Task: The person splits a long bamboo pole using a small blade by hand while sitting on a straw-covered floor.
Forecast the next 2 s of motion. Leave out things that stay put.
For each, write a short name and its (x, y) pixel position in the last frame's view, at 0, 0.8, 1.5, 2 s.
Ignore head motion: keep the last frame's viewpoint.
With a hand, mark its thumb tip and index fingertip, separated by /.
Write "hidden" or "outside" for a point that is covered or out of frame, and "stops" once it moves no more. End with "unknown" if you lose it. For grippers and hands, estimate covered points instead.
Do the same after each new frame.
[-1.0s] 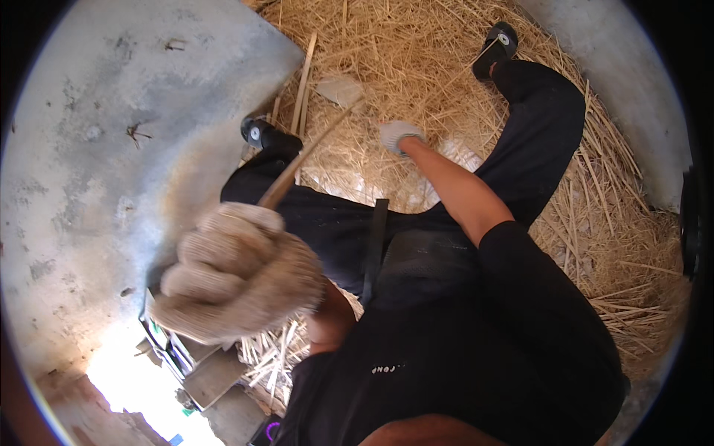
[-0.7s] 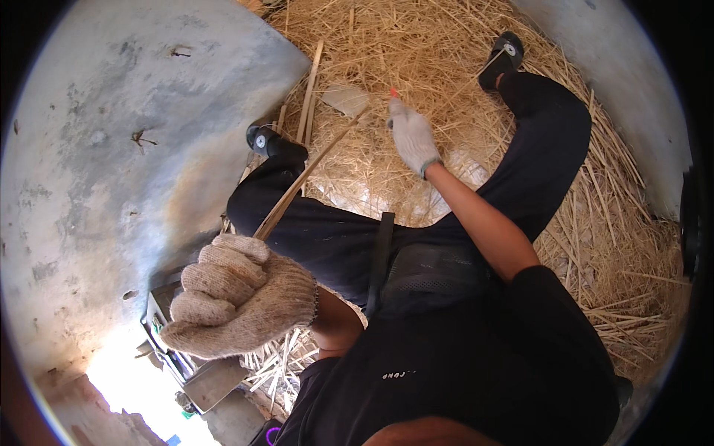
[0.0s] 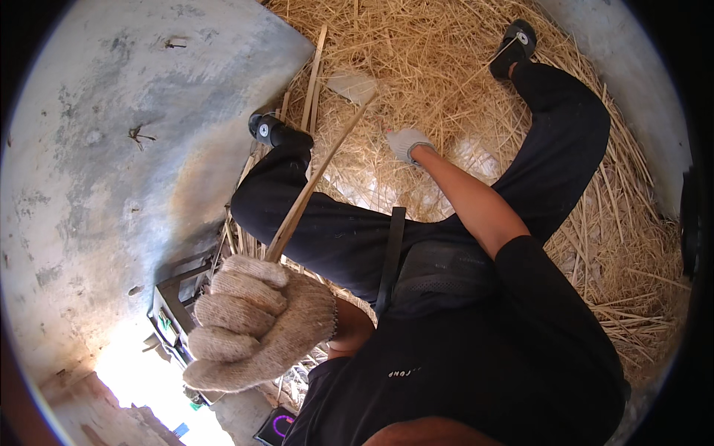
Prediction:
long thin bamboo strip: (317, 176) (285, 153) (291, 145) (302, 108)
small knife with red and black handle: (387, 133) (390, 61) (399, 108) (379, 94)
left hand: (186, 380)/(254, 346) (110, 298)/(162, 287) (120, 289)/(173, 308) (155, 228)/(215, 217)
right hand: (387, 129)/(399, 138) (398, 74)/(390, 79) (396, 106)/(411, 116) (383, 90)/(396, 121)

